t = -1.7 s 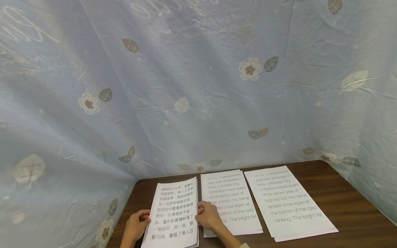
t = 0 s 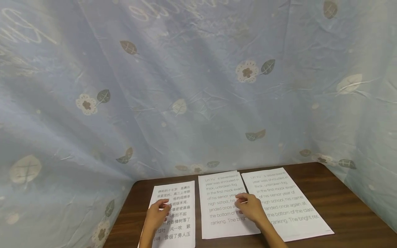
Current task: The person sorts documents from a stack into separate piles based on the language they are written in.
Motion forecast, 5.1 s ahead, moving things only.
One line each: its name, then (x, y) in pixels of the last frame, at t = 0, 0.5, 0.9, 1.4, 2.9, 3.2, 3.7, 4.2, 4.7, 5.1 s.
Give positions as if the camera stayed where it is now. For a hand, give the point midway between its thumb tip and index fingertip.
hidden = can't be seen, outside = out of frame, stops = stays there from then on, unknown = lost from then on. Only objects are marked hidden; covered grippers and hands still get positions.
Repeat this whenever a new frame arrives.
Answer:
left hand: (169, 202) (183, 197) (192, 194) (198, 195) (202, 201) (202, 200) (203, 199) (200, 196) (199, 194) (202, 197)
right hand: (235, 200) (253, 195) (253, 194) (250, 194) (246, 200) (245, 200) (244, 197) (244, 194) (244, 194) (249, 194)

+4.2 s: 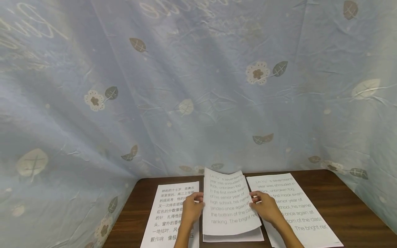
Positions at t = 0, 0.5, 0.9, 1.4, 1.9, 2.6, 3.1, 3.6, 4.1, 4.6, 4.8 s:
white sheet with English text: (228, 203) (227, 200) (232, 203) (247, 204) (264, 205) (276, 206) (284, 204) (288, 205) stops
left hand: (203, 198) (202, 196) (206, 199) (220, 199) (235, 199) (248, 200) (255, 200) (259, 201) (260, 203) (252, 203) (247, 204)
right hand: (248, 198) (249, 198) (254, 199) (270, 203) (286, 204) (301, 204) (310, 205) (313, 206) (313, 206) (311, 204) (303, 202)

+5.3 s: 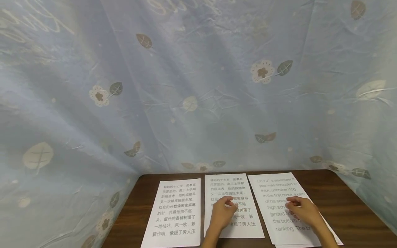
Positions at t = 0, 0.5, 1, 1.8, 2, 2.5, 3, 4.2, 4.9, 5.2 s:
left hand: (235, 201) (221, 199) (211, 198) (206, 199) stops
right hand: (285, 200) (268, 198) (258, 198) (254, 199) (254, 199) (253, 201) (252, 200) (251, 201) (250, 199) (248, 199)

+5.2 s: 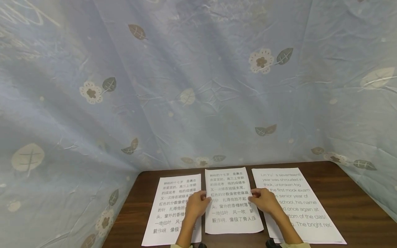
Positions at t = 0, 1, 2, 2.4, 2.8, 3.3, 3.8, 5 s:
white sheet with Chinese text: (230, 199) (229, 200) (227, 196) (227, 195) (226, 195) (220, 198) (208, 200) (185, 204)
left hand: (208, 194) (207, 195) (203, 192) (201, 191) (201, 192) (194, 194) (182, 196) (160, 202)
right hand: (249, 194) (249, 195) (249, 191) (248, 191) (248, 191) (242, 193) (232, 196) (208, 202)

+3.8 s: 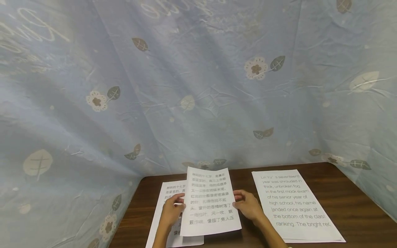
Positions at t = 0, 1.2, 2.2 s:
white sheet with Chinese text: (210, 202) (187, 207) (179, 210)
left hand: (184, 199) (163, 205) (156, 208)
right hand: (232, 198) (210, 204) (202, 205)

